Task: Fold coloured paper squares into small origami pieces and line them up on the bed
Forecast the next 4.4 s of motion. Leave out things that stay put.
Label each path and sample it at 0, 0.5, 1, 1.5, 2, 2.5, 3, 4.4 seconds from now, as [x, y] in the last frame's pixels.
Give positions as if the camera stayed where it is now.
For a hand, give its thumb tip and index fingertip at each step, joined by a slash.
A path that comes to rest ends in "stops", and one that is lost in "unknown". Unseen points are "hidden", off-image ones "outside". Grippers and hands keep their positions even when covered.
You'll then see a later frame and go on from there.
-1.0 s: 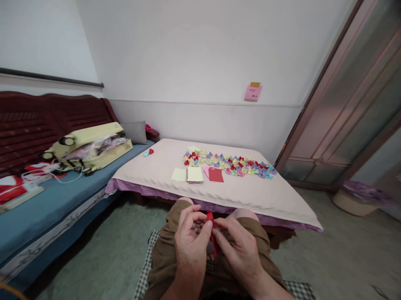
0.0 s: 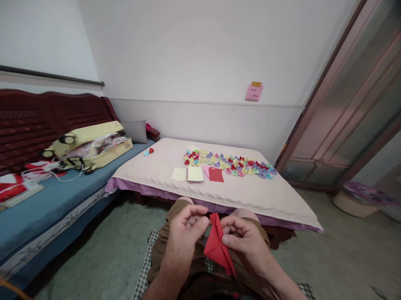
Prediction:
red folded origami paper: [217, 246] [219, 252] [225, 254] [225, 256] [224, 258] [221, 248] [221, 236] [213, 235]
left hand: [208, 216]/[207, 213] [209, 226]/[214, 226] [208, 216]/[212, 218] [213, 225]/[213, 234] [215, 228]/[215, 226] [211, 221]/[206, 214] [218, 229]/[216, 223] [208, 220]/[202, 213]
right hand: [221, 238]/[218, 229] [223, 243]/[220, 232] [228, 245]/[223, 230] [227, 246]/[223, 233] [225, 246]/[220, 221] [224, 236]/[222, 239] [225, 232]/[223, 233] [216, 227]/[218, 238]

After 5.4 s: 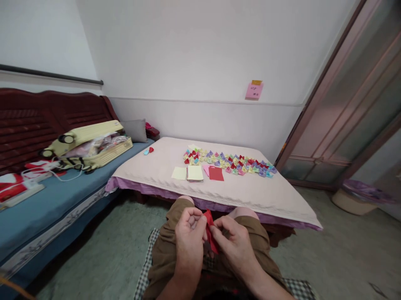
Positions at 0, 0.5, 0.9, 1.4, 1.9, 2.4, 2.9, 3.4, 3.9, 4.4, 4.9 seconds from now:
red folded origami paper: [211, 231] [211, 228] [210, 226] [219, 241] [219, 250] [223, 251] [221, 252] [218, 246] [219, 246] [213, 228] [218, 226]
left hand: [205, 215]/[203, 217] [210, 219]/[206, 219] [210, 218]/[208, 221] [203, 212]/[205, 215] [210, 225]/[214, 223] [211, 224]/[215, 227] [210, 225]/[211, 226] [212, 223]/[214, 229] [218, 229]/[214, 215] [202, 213]/[200, 204] [206, 224]/[216, 226]
right hand: [212, 224]/[214, 235] [213, 225]/[213, 235] [213, 226]/[214, 235] [222, 230]/[224, 236] [221, 239]/[221, 241] [223, 240]/[224, 243] [221, 240]/[223, 243] [219, 233]/[223, 242] [222, 235]/[226, 242] [228, 228]/[224, 221] [231, 230]/[223, 231]

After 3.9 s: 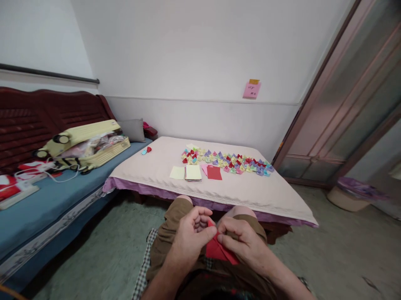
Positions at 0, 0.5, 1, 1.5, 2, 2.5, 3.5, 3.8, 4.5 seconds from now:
red folded origami paper: [217, 246] [211, 228] [215, 226] [218, 241] [219, 241] [215, 231] [214, 225] [216, 223] [216, 219]
left hand: [215, 229]/[212, 214] [200, 213]/[197, 204] [204, 224]/[213, 226] [206, 226]/[217, 232] [218, 242]/[220, 214] [216, 230]/[214, 217] [206, 226]/[210, 232] [207, 228]/[211, 230] [212, 225]/[208, 221]
right hand: [219, 234]/[223, 242] [225, 227]/[222, 221] [228, 230]/[221, 230] [229, 236]/[226, 241] [221, 229]/[222, 228] [218, 222]/[222, 227] [228, 234]/[222, 237] [225, 234]/[220, 235] [222, 222]/[218, 224]

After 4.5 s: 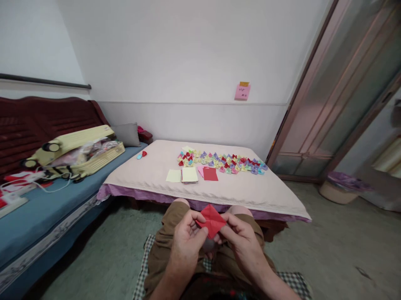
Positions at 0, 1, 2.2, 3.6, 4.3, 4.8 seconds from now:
red folded origami paper: [211, 221] [213, 218] [210, 226] [212, 233] [213, 229] [214, 226]
left hand: [208, 227]/[204, 223] [201, 225]/[200, 210] [204, 220]/[206, 219] [203, 226]/[207, 229] [207, 230]/[204, 216] [217, 232]/[217, 239]
right hand: [217, 223]/[214, 226] [213, 223]/[218, 223] [213, 226]/[212, 222] [223, 233]/[216, 235] [222, 229]/[218, 235] [220, 227]/[218, 230]

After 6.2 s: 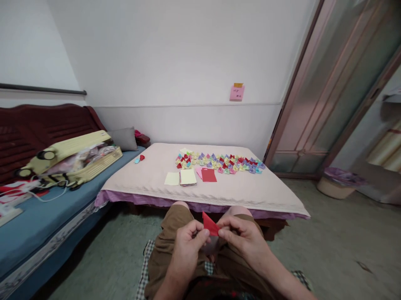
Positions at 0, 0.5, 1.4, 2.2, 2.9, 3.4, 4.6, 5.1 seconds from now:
red folded origami paper: [210, 225] [210, 223] [213, 227] [213, 225] [212, 235] [210, 226] stops
left hand: [210, 228]/[207, 239] [206, 228]/[209, 233] [208, 231]/[214, 237] [207, 233]/[212, 238] [210, 227]/[210, 225] [211, 237]/[203, 217] [205, 234]/[210, 230] [200, 228]/[208, 231]
right hand: [217, 230]/[216, 231] [220, 229]/[221, 229] [220, 229]/[224, 233] [218, 231]/[214, 230] [214, 231]/[216, 239] [215, 220]/[217, 227] [212, 220]/[215, 227] [211, 217]/[216, 228]

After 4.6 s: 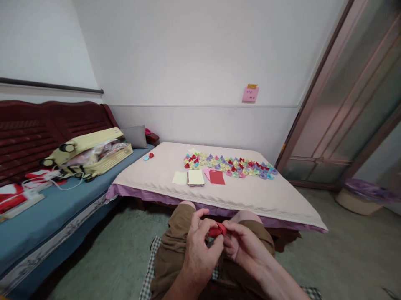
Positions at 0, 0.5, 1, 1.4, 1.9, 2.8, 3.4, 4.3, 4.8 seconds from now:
red folded origami paper: [217, 231] [218, 228] [214, 224] [215, 224] [215, 230] [218, 233] [218, 238] stops
left hand: [215, 235]/[221, 232] [211, 229]/[219, 233] [207, 226]/[212, 232] [211, 228]/[216, 238] [211, 230]/[207, 220] [210, 232]/[212, 222] [214, 229]/[216, 237] [214, 233]/[213, 243] [215, 233]/[219, 235]
right hand: [223, 223]/[226, 230] [222, 219]/[227, 230] [216, 227]/[216, 231] [219, 229]/[219, 231] [220, 234]/[218, 236] [223, 234]/[220, 229] [219, 236]/[220, 231] [220, 235]/[218, 235] [223, 235]/[220, 226]

